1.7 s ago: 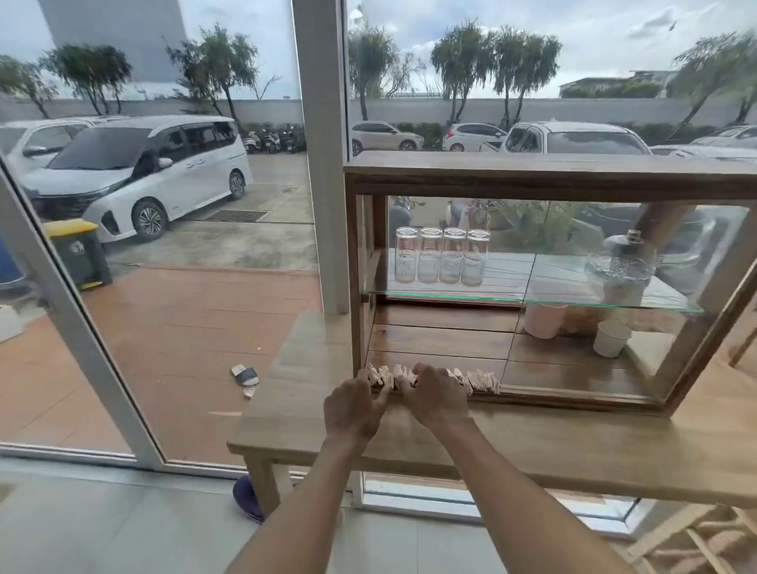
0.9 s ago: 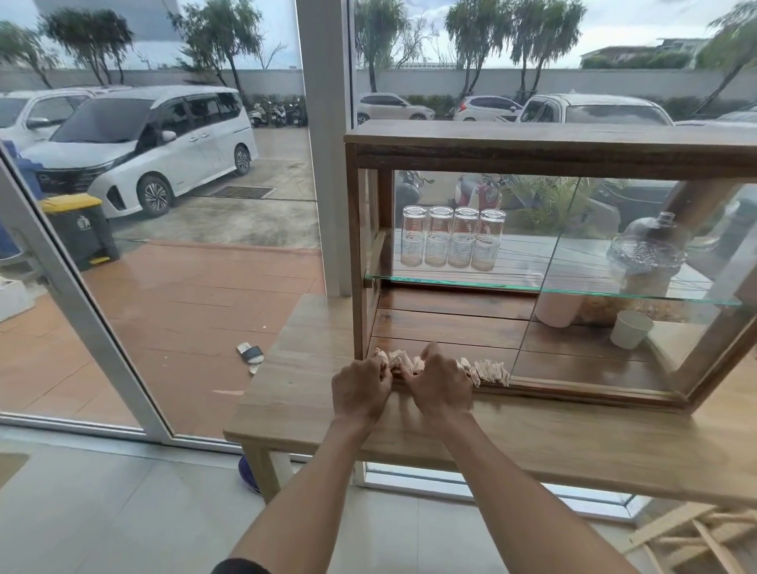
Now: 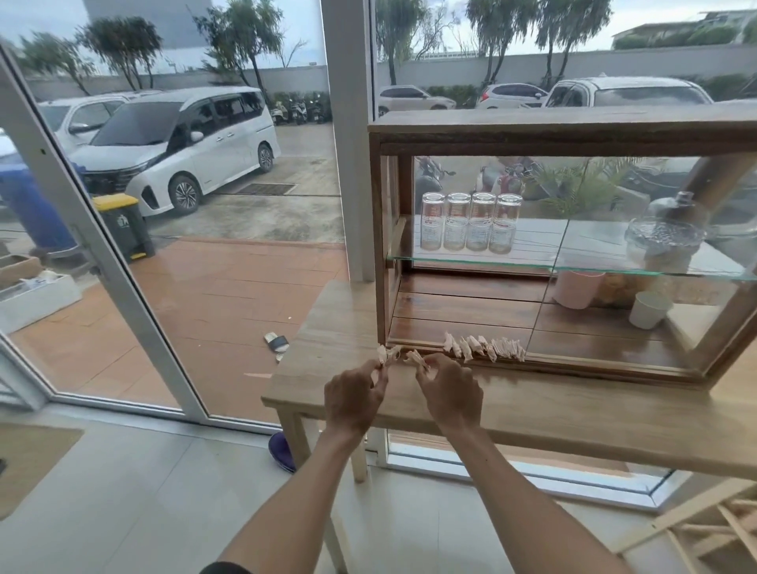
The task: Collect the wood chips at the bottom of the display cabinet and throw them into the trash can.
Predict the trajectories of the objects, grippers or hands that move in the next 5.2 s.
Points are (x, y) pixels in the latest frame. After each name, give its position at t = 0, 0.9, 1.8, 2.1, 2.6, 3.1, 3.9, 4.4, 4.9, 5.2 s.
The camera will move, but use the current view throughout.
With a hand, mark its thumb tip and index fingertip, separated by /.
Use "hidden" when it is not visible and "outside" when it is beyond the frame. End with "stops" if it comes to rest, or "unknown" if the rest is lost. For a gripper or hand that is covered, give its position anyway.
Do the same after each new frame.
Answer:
bunch of wood chips: (399, 354) (253, 429) outside outside stops
left hand: (386, 369)/(381, 371) (160, 504)/(157, 505) outside outside (134, 441)/(134, 443) (321, 355)/(318, 356) (474, 347)/(447, 340) (465, 346)/(449, 345) (461, 342)/(451, 343) (461, 341)/(451, 343)
right hand: (419, 365)/(422, 360) (205, 470)/(210, 459) outside outside/(178, 569) (196, 423)/(199, 416) (374, 356)/(373, 347) (477, 342)/(489, 343) (471, 337)/(479, 342) (472, 339)/(477, 338) (463, 347)/(473, 345)

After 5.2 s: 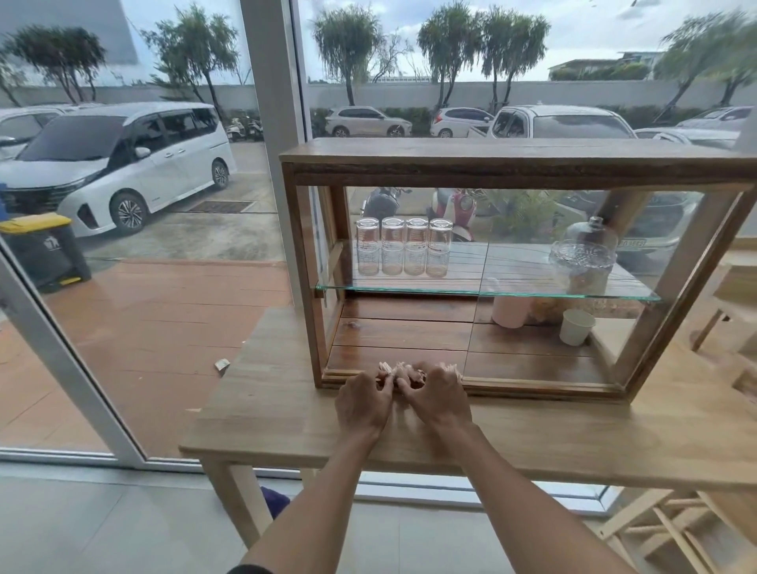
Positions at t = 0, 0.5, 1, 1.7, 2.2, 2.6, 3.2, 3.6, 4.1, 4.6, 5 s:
bunch of wood chips: (401, 374) (393, 370) (327, 381) (133, 483) outside outside outside hidden hidden hidden hidden
left hand: (395, 370)/(386, 372) (382, 374)/(377, 374) (311, 391)/(305, 392) (27, 547)/(28, 545) outside outside outside (106, 482)/(109, 481) (329, 410)/(330, 410) (426, 397)/(415, 393) (437, 363)/(418, 372)
right hand: (397, 376)/(408, 373) (400, 372)/(404, 374) (331, 383)/(339, 377) (95, 507)/(110, 497) outside outside outside (134, 469)/(135, 459) (363, 398)/(365, 390) (452, 393)/(454, 389) (447, 377)/(462, 384)

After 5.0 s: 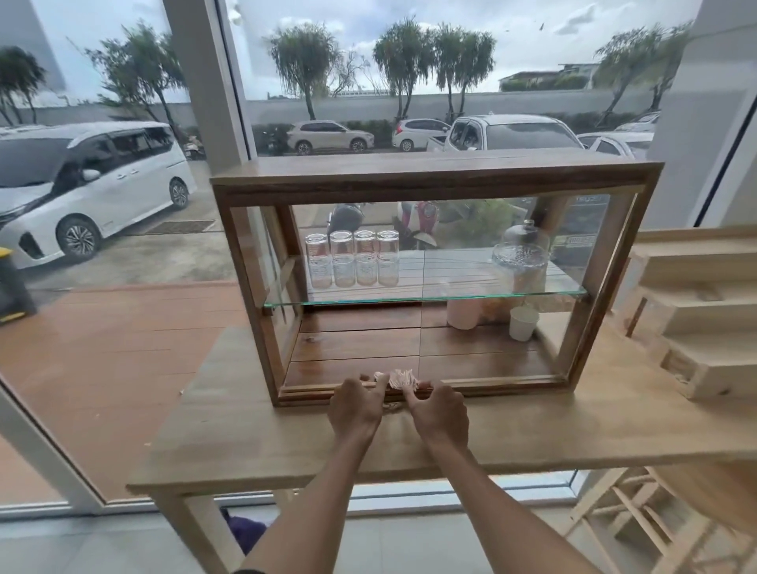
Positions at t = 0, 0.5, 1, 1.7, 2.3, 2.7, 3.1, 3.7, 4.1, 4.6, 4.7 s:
bunch of wood chips: (401, 380) (398, 378) (389, 392) (395, 404) (400, 405) (369, 402) (377, 402) (376, 422) (374, 420) (293, 432) (260, 442)
left hand: (390, 370)/(374, 380) (390, 377)/(385, 381) (382, 388)/(376, 391) (393, 418)/(386, 396) (391, 407)/(385, 409) (342, 416)/(337, 417) (327, 428)/(326, 423) (336, 447)/(329, 432) (341, 435)/(333, 438) (246, 457)/(241, 462) (205, 470)/(200, 477)
right hand: (401, 383)/(416, 388) (407, 379)/(414, 387) (408, 385)/(413, 391) (419, 402)/(426, 403) (418, 411)/(424, 410) (371, 409)/(378, 411) (377, 407)/(383, 411) (371, 433)/(382, 401) (368, 427)/(377, 418) (288, 443)/(294, 429) (254, 456)/(257, 442)

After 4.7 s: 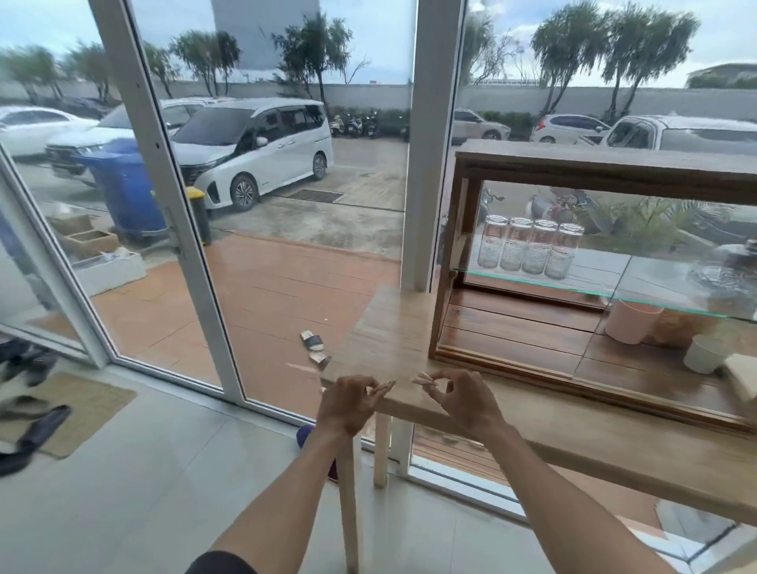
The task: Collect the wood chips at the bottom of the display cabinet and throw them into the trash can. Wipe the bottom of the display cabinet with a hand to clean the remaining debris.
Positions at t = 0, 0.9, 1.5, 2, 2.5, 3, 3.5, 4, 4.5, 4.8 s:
bunch of wood chips: (421, 380) (222, 526) outside outside hidden hidden hidden hidden hidden hidden
left hand: (388, 385)/(380, 389) (166, 538)/(160, 556) (154, 563)/(153, 562) (171, 462)/(169, 460) (298, 360)/(295, 361) (486, 373)/(476, 378) (551, 425)/(526, 394) stops
right hand: (423, 388)/(424, 378) (208, 530)/(217, 521) (201, 537)/(206, 519) (228, 458)/(232, 449) (344, 369)/(345, 360) (540, 380)/(541, 371) (716, 349)/(717, 330) (706, 339)/outside outside outside

